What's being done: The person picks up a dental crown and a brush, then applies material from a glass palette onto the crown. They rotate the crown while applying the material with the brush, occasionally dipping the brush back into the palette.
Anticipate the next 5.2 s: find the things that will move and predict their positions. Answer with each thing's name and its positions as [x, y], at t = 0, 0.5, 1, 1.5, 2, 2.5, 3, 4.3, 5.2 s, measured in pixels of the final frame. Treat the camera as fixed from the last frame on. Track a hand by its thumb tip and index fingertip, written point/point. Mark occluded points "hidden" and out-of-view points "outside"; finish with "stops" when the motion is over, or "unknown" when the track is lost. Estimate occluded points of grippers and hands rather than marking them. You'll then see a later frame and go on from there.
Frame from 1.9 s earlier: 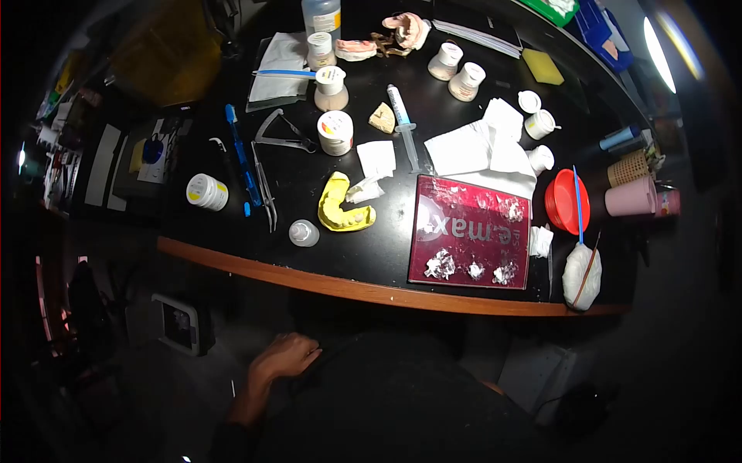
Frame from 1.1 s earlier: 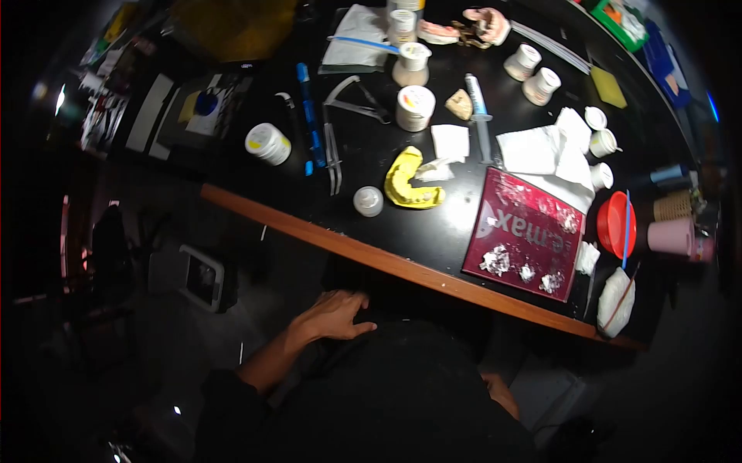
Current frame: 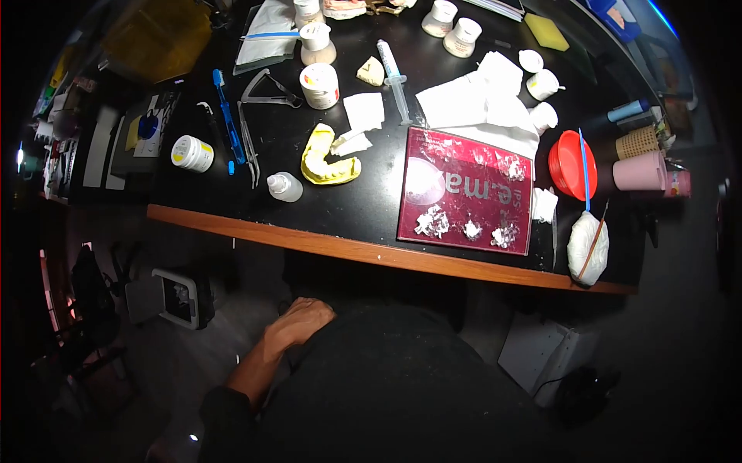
small translucent dropper bottle: [284, 186] [284, 186] [284, 186] [280, 177] [330, 29] [331, 54] hidden hidden [338, 61]
left hand: [331, 330]/[324, 327] [375, 297]/[380, 288] [349, 322]/[342, 312] [290, 188]/[274, 159] [336, 40]/[331, 21] [341, 64]/[325, 44] [279, 172]/[250, 111] [408, 457]/[473, 361] [299, 271]/[303, 268]
right hand: [446, 358]/[445, 353] [451, 357]/[451, 353] [500, 329]/[501, 321] [408, 230]/[407, 222] [448, 145]/[450, 134] [442, 141]/[452, 138] [464, 157]/[464, 153] [463, 439]/[537, 333] [457, 258]/[456, 259]

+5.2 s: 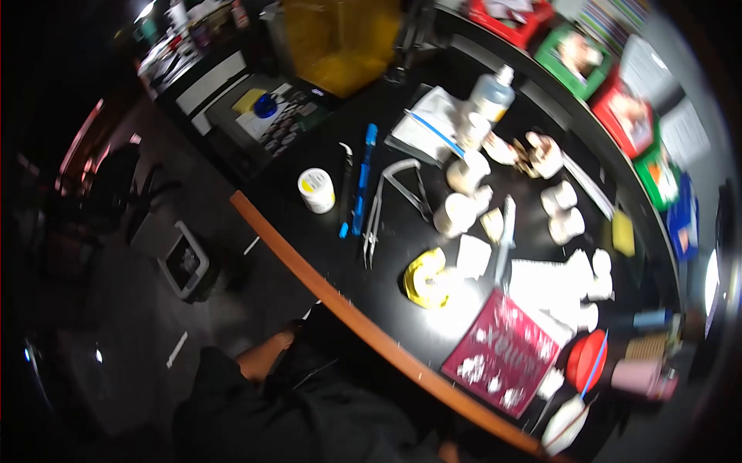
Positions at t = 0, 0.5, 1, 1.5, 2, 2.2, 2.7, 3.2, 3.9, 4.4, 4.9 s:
left hand: [311, 325]/[314, 324] [334, 321]/[333, 318] [318, 339]/[317, 342] [335, 204]/[338, 163] [332, 201]/[340, 163] [336, 205]/[334, 153] [376, 301]/[386, 295] [410, 285]/[417, 282] [410, 298]/[418, 285] [413, 304]/[423, 291] [455, 287]/[462, 277]
right hand: [453, 390]/[451, 390] [460, 389]/[460, 388] [457, 395]/[459, 391] [445, 397]/[448, 392] [446, 389]/[450, 382] [432, 394]/[437, 383] outside outside [543, 422]/[551, 416] [535, 414]/[539, 410] [537, 414]/[541, 410]

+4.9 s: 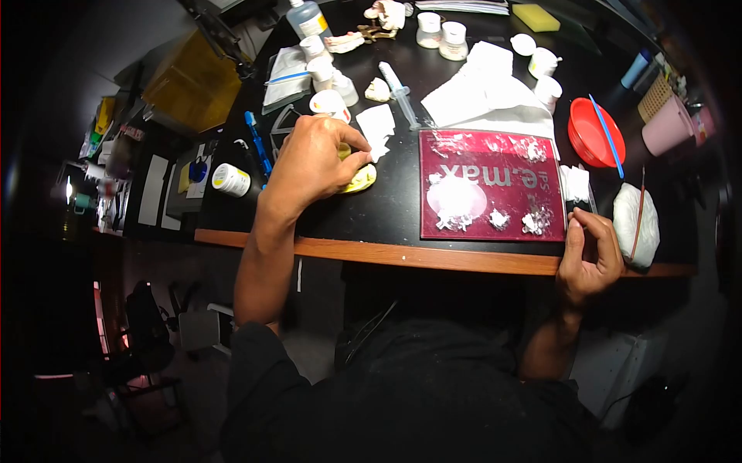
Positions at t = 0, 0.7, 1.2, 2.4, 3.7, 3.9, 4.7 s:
small crumpled white tissue: [377, 152] [424, 156] [432, 176] [369, 160] stops
left hand: [365, 155]/[365, 143] [405, 162]/[423, 152] [416, 181]/[427, 176] [361, 205]/[358, 189] [367, 210]/[366, 199] [366, 208]/[365, 199] [346, 192]/[342, 189]
right hand: [578, 220]/[578, 210] [577, 222]/[578, 210] [575, 221]/[575, 210] [567, 226]/[569, 218] [562, 53]/[563, 53] [563, 50]/[565, 51] [573, 48]/[575, 50]

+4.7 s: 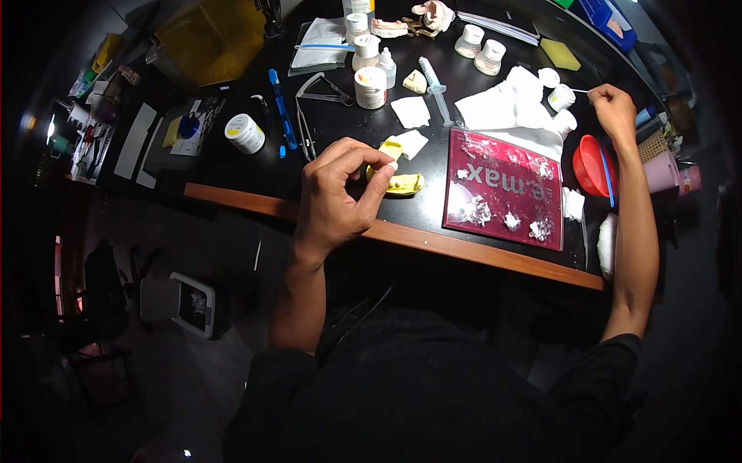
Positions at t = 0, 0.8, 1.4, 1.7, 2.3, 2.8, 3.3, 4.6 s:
thin white applicator stick: [581, 91] [431, 191] [430, 194] [428, 191] [422, 193] [574, 131] [576, 95] [575, 90]
right hand: [593, 93]/[593, 95] [460, 204]/[461, 200] [461, 208]/[461, 205] [456, 207]/[458, 203] [446, 212]/[444, 208] [589, 142]/[588, 142] [586, 96]/[586, 97] [422, 190]/[413, 183]

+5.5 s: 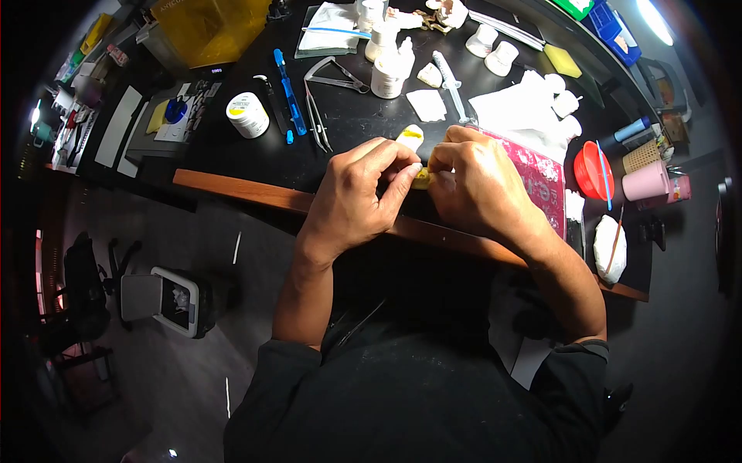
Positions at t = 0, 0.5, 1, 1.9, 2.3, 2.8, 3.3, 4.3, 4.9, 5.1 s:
small white dental crown: [417, 166] [413, 163] [415, 165] [429, 201] [436, 200] [439, 198] [459, 225] [485, 248] [452, 201] [454, 201]
left hand: [415, 168]/[412, 161] [409, 166]/[408, 160] [412, 166]/[412, 159] [420, 204]/[425, 191] [422, 206]/[428, 189] [427, 208]/[432, 189] [451, 232]/[451, 217] [489, 255]/[487, 238] [450, 208]/[453, 190] [455, 209]/[451, 189]
right hand: [444, 175]/[444, 174] [449, 151]/[448, 138] [466, 180]/[468, 166] [445, 212]/[452, 197] [451, 214]/[457, 197] [456, 214]/[460, 196] [471, 233]/[478, 221] [541, 265]/[549, 259] [619, 242]/[617, 235] [627, 237]/[628, 231]

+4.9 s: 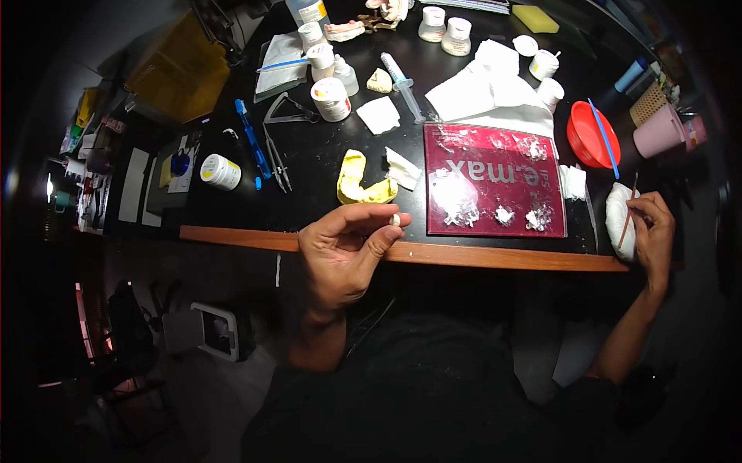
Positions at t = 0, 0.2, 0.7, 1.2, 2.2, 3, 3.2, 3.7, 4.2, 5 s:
small white dental crown: [395, 220] [396, 220] [397, 226] [368, 221] [361, 214] [370, 219] [371, 220] [372, 220] [401, 198] [459, 204]
fine brush with orange-brown handle: [628, 214] [638, 208] [666, 186] [674, 215] [559, 229] [507, 221] [506, 222] [504, 219] [525, 224] [537, 252]
left hand: [395, 228]/[394, 209] [398, 228]/[392, 207] [402, 236]/[395, 217] [375, 231]/[363, 213] [365, 224]/[355, 205] [375, 225]/[366, 208] [376, 225]/[367, 208] [376, 225]/[368, 207] [403, 210]/[396, 186] [453, 216]/[454, 188]
right hand: [637, 213]/[632, 205] [643, 206]/[644, 199] [658, 179]/[664, 177] [674, 218]/[678, 213] [544, 211]/[546, 205] [486, 207]/[486, 201] [485, 207]/[486, 200] [479, 203]/[481, 194] [507, 217]/[503, 192] [507, 234]/[512, 223]

